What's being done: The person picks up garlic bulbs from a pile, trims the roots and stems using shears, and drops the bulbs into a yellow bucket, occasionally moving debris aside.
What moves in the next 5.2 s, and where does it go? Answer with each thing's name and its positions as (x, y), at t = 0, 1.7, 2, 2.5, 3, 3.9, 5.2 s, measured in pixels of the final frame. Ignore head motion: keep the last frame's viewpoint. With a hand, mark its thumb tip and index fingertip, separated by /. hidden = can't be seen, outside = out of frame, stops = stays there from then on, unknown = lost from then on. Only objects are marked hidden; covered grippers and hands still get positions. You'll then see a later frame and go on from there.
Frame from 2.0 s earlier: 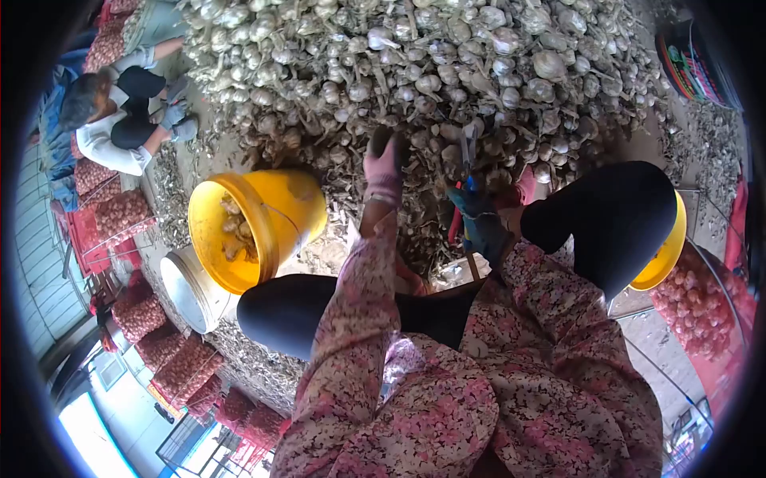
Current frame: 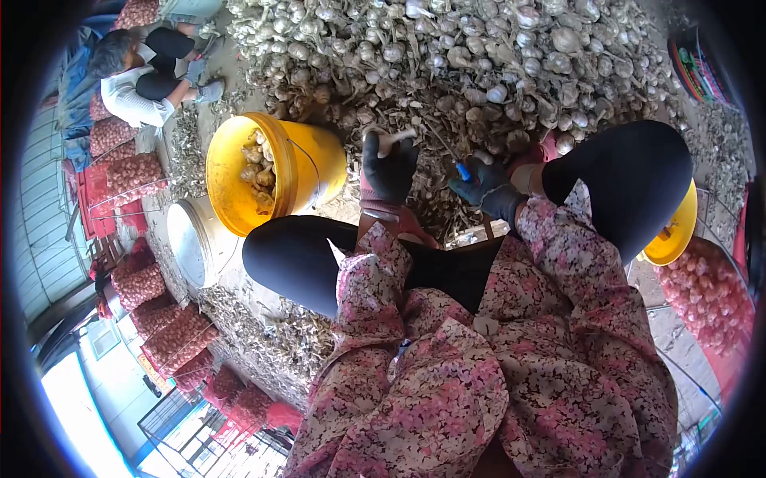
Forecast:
shears with blue and red handles: (458, 164) (446, 130) (445, 144) (451, 160) (464, 158) (460, 135) (451, 154)
garlic bulb: hidden (405, 102) (401, 119) (414, 142) (394, 136) hidden hidden
left hand: (374, 136)/(388, 139) (411, 122)/(406, 103) (413, 132)/(402, 109) (432, 154)/(415, 128) (401, 140)/(397, 123) (364, 112)/(358, 106) (421, 147)/(409, 121)
right hand: (453, 184)/(461, 173) (445, 142)/(458, 126) (453, 157)/(464, 133) (461, 176)/(469, 147) (456, 176)/(465, 166) (448, 146)/(449, 152) (460, 169)/(471, 140)

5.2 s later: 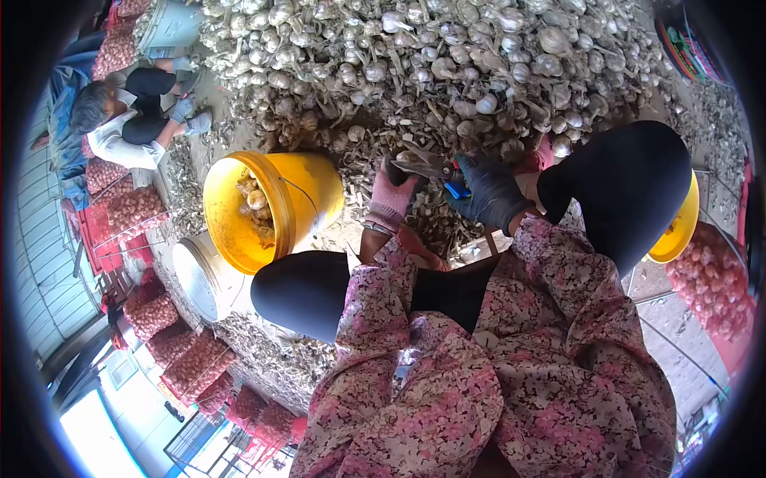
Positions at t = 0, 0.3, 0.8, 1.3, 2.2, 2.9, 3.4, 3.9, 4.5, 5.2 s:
shears with blue and red handles: (444, 178) (445, 180) (456, 179) (443, 168) (434, 152) (446, 188) (459, 175) (453, 154) (455, 137) (444, 186)
garlic bulb: (405, 161) (402, 161) (419, 168) hidden hidden hidden hidden hidden hidden hidden
garlic bulb: (356, 133) (356, 133) (356, 133) (356, 133) (386, 130) (408, 161) (341, 172) hidden hidden hidden
garlic bulb: (376, 72) (376, 72) (376, 72) (376, 72) (376, 72) (376, 72) (376, 72) (376, 72) (364, 68) (401, 160)
left hand: (413, 173)/(399, 146) (410, 173)/(399, 147) (423, 178)/(410, 155) (357, 136)/(354, 135) (399, 145)/(379, 123) (422, 173)/(400, 150) (342, 182)/(335, 165) (372, 99)/(360, 79) (374, 79)/(363, 64) (420, 173)/(390, 144)
right hand: (454, 193)/(463, 161) (455, 195)/(462, 159) (460, 193)/(467, 175) (437, 185)/(448, 181) (440, 166)/(451, 138) (451, 207)/(461, 183) (453, 187)/(467, 185) (445, 163)/(440, 168) (446, 155)/(460, 136) (445, 209)/(457, 175)

